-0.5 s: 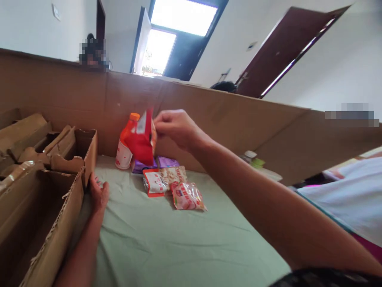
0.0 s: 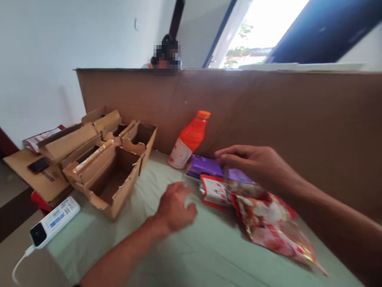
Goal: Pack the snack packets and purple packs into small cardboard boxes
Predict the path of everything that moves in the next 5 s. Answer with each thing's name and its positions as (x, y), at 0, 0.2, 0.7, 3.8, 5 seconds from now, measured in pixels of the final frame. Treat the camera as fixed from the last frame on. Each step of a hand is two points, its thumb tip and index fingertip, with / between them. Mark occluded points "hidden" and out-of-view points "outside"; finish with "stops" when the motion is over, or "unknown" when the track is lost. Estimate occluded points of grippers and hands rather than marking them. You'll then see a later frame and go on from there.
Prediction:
red snack packet: hidden hidden hidden (126, 120) (221, 178)
left hand: (192, 202)/(191, 190) (160, 233)/(171, 217) (72, 190)/(79, 168) (122, 108)/(118, 107) unknown

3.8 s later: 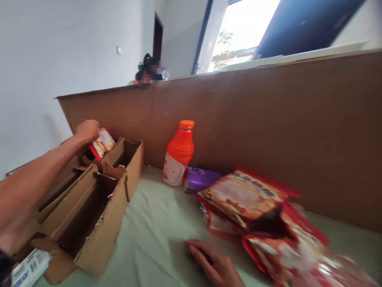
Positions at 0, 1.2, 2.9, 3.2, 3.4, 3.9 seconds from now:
red snack packet: (103, 143) (211, 212) stops
large rice cracker bag: hidden hidden (84, 126) (82, 130) (71, 117) (174, 164)

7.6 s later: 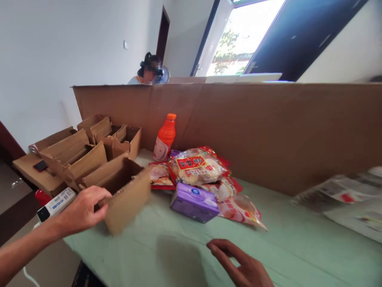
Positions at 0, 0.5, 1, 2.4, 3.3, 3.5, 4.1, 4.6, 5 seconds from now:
purple tissue pack: (195, 203) (195, 203) (195, 203) (190, 216) (200, 218) stops
small cardboard box: (119, 191) (156, 218) (210, 254) (185, 228) (195, 223) (201, 226) (204, 224) (202, 226) (207, 227)
right hand: (208, 244)/(206, 247) (210, 270)/(207, 234) outside/(250, 267) (205, 236)/(186, 200) (243, 231)/(230, 218) (273, 271)/(243, 244) (259, 259)/(254, 230) (255, 265)/(247, 237) (293, 278)/(243, 259)

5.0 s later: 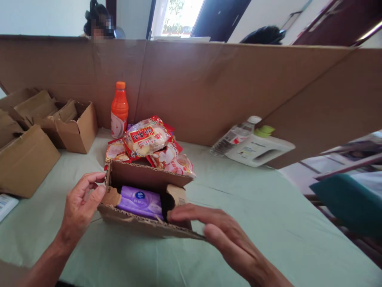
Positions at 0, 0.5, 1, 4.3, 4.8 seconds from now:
small cardboard box: (145, 203) (143, 199) (144, 199) hidden (285, 192)
small cardboard box: (25, 161) (25, 161) (25, 161) (52, 209) (134, 209)
left hand: (102, 184)/(107, 177) (108, 204)/(116, 188) (109, 195)/(108, 174) (11, 242)/(16, 246) (89, 239)/(96, 244)
right hand: (201, 228)/(171, 222) (184, 220)/(170, 179) (188, 198)/(175, 181) (144, 219)/(140, 205) (166, 225)/(159, 211)

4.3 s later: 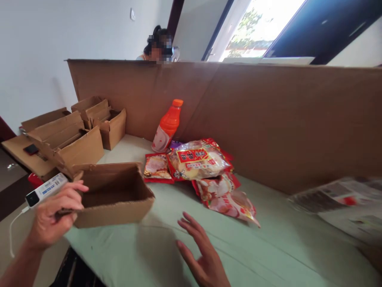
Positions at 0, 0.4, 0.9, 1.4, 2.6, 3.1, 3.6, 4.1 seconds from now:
large rice cracker bag: (197, 159) (197, 159) (197, 159) (199, 161) (199, 214) (169, 227) (176, 226) (185, 226)
small cardboard box: (110, 194) (184, 226) (196, 223) (197, 219) (192, 236) (193, 229) (193, 227) (190, 226)
left hand: (77, 207)/(83, 213) (135, 235)/(142, 243) (134, 243)/(133, 199) (161, 208)/(168, 172) (148, 196)/(156, 178) (146, 202)/(157, 178) (150, 195)/(152, 182) (149, 244)/(153, 213)
right hand: (183, 242)/(178, 225) (215, 263)/(204, 241) (237, 176)/(234, 167) (184, 145)/(190, 141) (235, 227)/(244, 249) (196, 242)/(183, 231) unknown

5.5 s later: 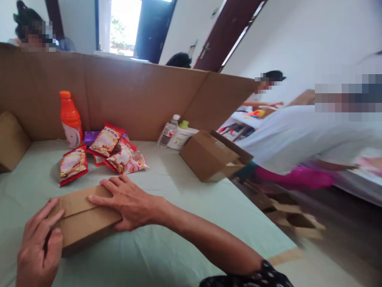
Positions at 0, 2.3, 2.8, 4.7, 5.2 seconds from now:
red snack packet: (73, 164) (73, 164) (73, 164) (87, 154) (78, 210)
small cardboard box: (87, 217) hidden hidden (203, 196) (203, 196)
small cardboard box: (11, 142) (11, 142) (10, 227) hidden (86, 234)
left hand: (60, 229)/(67, 212) outside outside unknown
right hand: (114, 228)/(89, 199) (88, 212)/(84, 208) (97, 196)/(96, 195) (95, 162)/(99, 161) (109, 203)/(105, 210)

